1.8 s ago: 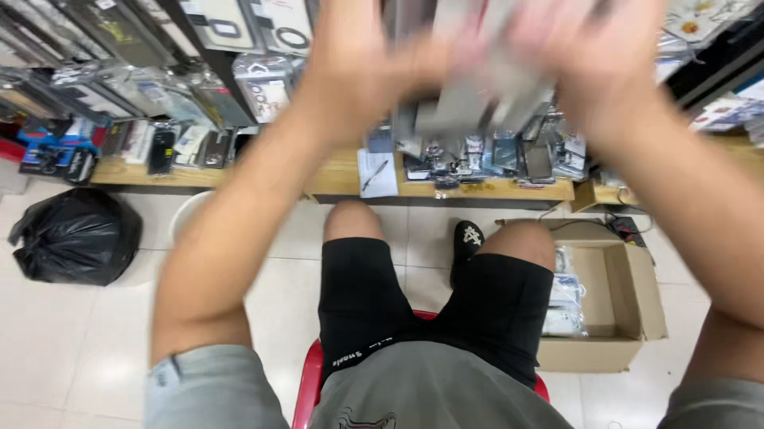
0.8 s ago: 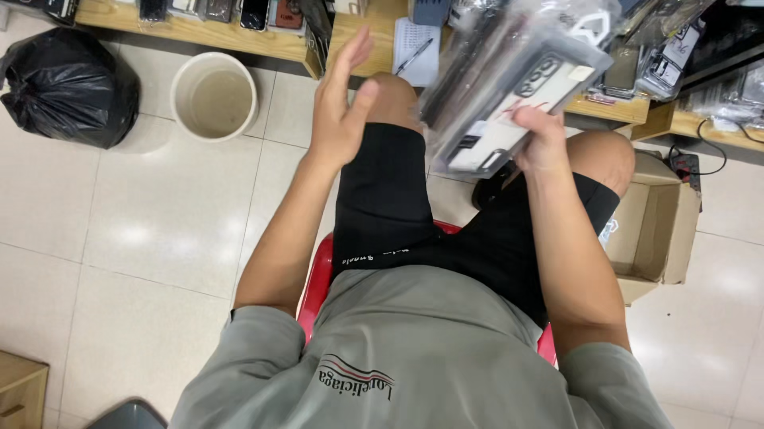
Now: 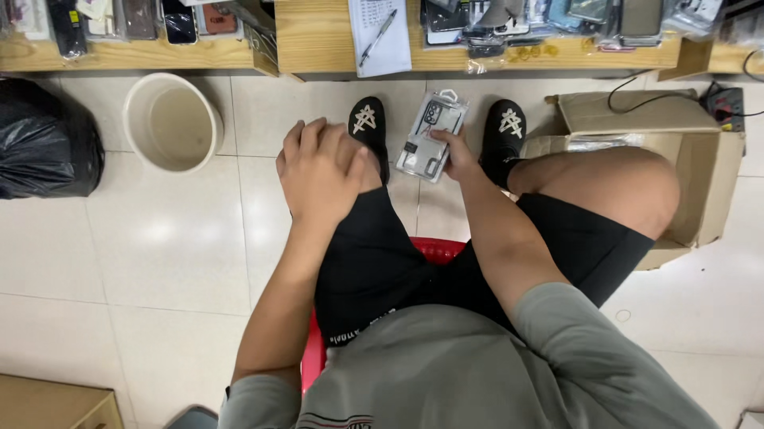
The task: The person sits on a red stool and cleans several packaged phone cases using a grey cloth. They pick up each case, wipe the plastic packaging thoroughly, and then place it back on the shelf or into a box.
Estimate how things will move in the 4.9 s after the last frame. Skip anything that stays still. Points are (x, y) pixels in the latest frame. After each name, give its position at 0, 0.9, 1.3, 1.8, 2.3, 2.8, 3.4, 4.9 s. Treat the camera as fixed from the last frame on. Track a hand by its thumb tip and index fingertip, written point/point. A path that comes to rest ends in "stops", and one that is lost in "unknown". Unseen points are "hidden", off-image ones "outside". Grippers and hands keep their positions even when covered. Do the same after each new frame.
grey cloth: (501, 12) (501, 12) (501, 12) outside (515, 88) (472, 259) (451, 259) (442, 219)
left hand: (361, 151)/(344, 131) (367, 140)/(348, 126) (359, 146)/(349, 134) (265, 162)/(264, 159) (211, 156)/(214, 152) (449, 235)/(444, 238) (418, 221)/(410, 213) (317, 172)/(306, 143)
right hand: (428, 129)/(443, 123) (424, 127)/(459, 125) (466, 102)/(478, 97) (485, 2)/outside (520, 74)/(543, 59) (503, 230)/(524, 202) (497, 235)/(519, 217) (563, 202)/(538, 206)

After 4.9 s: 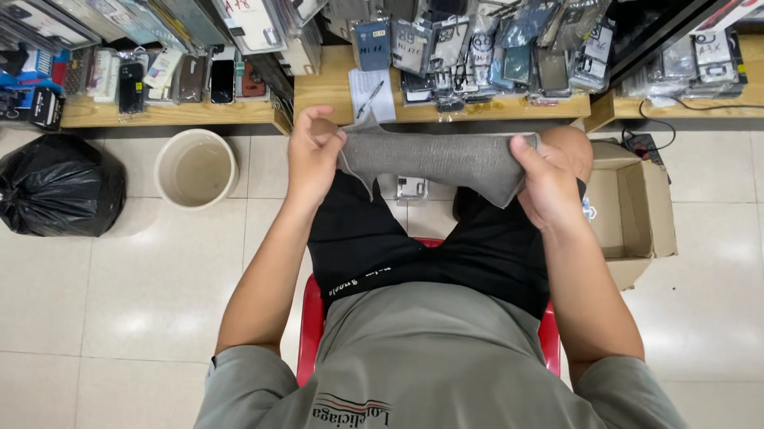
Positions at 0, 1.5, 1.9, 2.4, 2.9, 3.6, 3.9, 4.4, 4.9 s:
grey cloth: (432, 161) (469, 31) (453, 116) (422, 168) (417, 186) (395, 188) (382, 195) (387, 190) (387, 177)
left hand: (338, 135)/(331, 113) (294, 38)/outside (448, 92)/(446, 81) (418, 163)/(404, 96) (422, 155)/(416, 148) (365, 144)/(351, 137) (353, 152)/(342, 145) (314, 152)/(310, 144) (290, 144)/(282, 140)
right hand: (516, 134)/(501, 144) outside (478, 142)/(473, 66) (449, 157)/(459, 151) (442, 206)/(438, 196) (463, 206)/(462, 209) (450, 221)/(453, 219) (476, 199)/(473, 200) (490, 187)/(493, 184)

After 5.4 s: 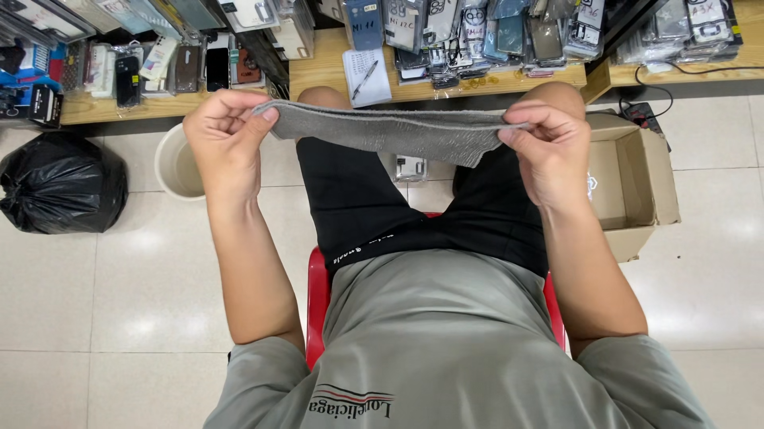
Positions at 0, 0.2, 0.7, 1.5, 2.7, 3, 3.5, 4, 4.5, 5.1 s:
grey cloth: (388, 131) (395, 131) (399, 137) (424, 129) (425, 161) (419, 178) (431, 143) (401, 181) (419, 177) (410, 172)
left hand: (277, 106)/(263, 99) (281, 112)/(266, 103) (295, 131)/(270, 123) (369, 116)/(357, 117) (431, 168)/(421, 153) (433, 175)/(427, 166) (421, 171)/(406, 161) (382, 167)/(370, 149) (372, 179)/(389, 132) (394, 150)/(382, 165)
right hand: (497, 129)/(508, 114) (505, 122)/(516, 108) (518, 117)/(531, 87) (486, 105)/(496, 94) (433, 170)/(452, 142) (441, 164)/(454, 142) (437, 177)/(441, 153) (431, 183)/(445, 185) (447, 159)/(457, 126) (446, 182)/(449, 186)

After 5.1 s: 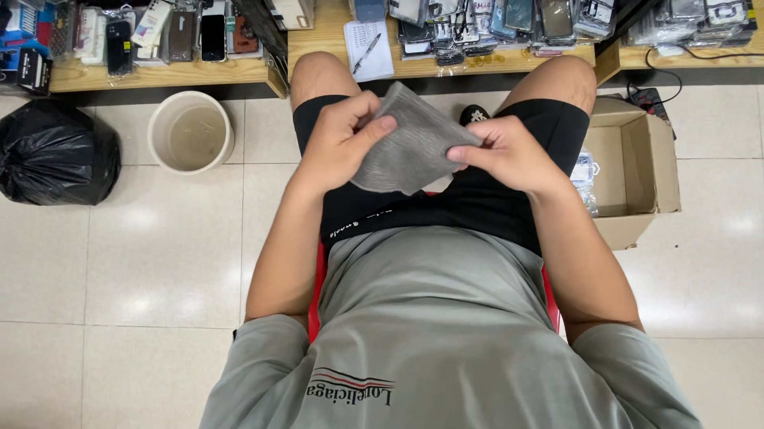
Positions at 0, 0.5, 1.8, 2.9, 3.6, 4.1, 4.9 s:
grey cloth: (412, 143) (440, 131) (427, 83) (509, 38) (513, 38) (520, 9) outside
packaged phone case marked A16: hidden hidden hidden (411, 112) (408, 120) outside outside
left hand: (396, 117)/(384, 133) (414, 129)/(421, 117) (427, 120)/(437, 106) (422, 70)/(419, 78) (422, 144)/(395, 123) (480, 24)/outside outside
right hand: (449, 156)/(451, 160) (493, 82)/(492, 80) (446, 106)/(412, 92) (555, 25)/(525, 18) (562, 16)/(537, 17) outside outside

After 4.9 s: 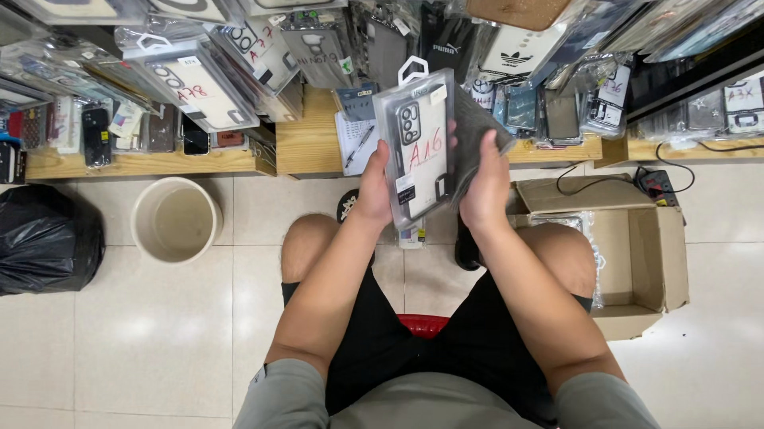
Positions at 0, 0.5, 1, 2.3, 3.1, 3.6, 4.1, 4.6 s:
grey cloth: (475, 133) (443, 124) (397, 191) (447, 190) (451, 147) (429, 136) (389, 207) (466, 152)
packaged phone case marked A16: (418, 145) (419, 182) (382, 133) (417, 144) (414, 164) (413, 200) (379, 137) (371, 145)
left hand: (383, 138)/(437, 117) (407, 167)/(444, 148) (351, 123)/(412, 111) (425, 177)/(402, 107) (385, 155)/(424, 138) (398, 150)/(434, 135) (332, 127)/(397, 105) (331, 122)/(385, 104)
right hand: (488, 124)/(469, 130) (426, 178)/(440, 112) (370, 243)/(353, 205) (466, 201)/(439, 171) (446, 150)/(447, 114) (414, 194)/(414, 133) (374, 249)/(354, 218) (491, 162)/(491, 146)

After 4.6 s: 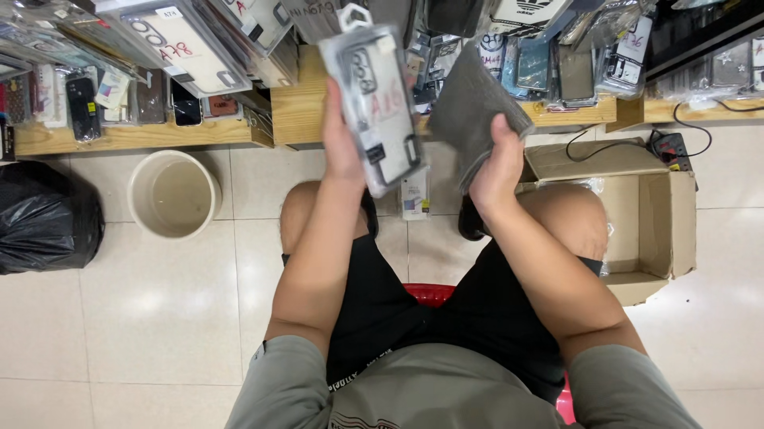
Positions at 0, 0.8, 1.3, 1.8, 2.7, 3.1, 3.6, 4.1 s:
grey cloth: (475, 113) (388, 178) (488, 130) (463, 126) (495, 107) (442, 150) (432, 167) (464, 95)
packaged phone case marked A16: (374, 105) (366, 91) (362, 94) (420, 128) (428, 127) (360, 92) (337, 78) (430, 139)
left hand: (329, 80)/(389, 58) (314, 83)/(383, 54) (317, 68)/(347, 62) (383, 91)/(405, 84) (388, 92)/(399, 68) (311, 75)/(333, 70) (280, 75)/(350, 31) (408, 119)/(460, 122)
right hand: (503, 123)/(502, 107) (375, 222)/(351, 188) (531, 115)/(513, 99) (463, 167)/(449, 112) (518, 110)/(513, 112) (437, 160)/(423, 122) (440, 157)/(418, 137) (449, 138)/(458, 64)

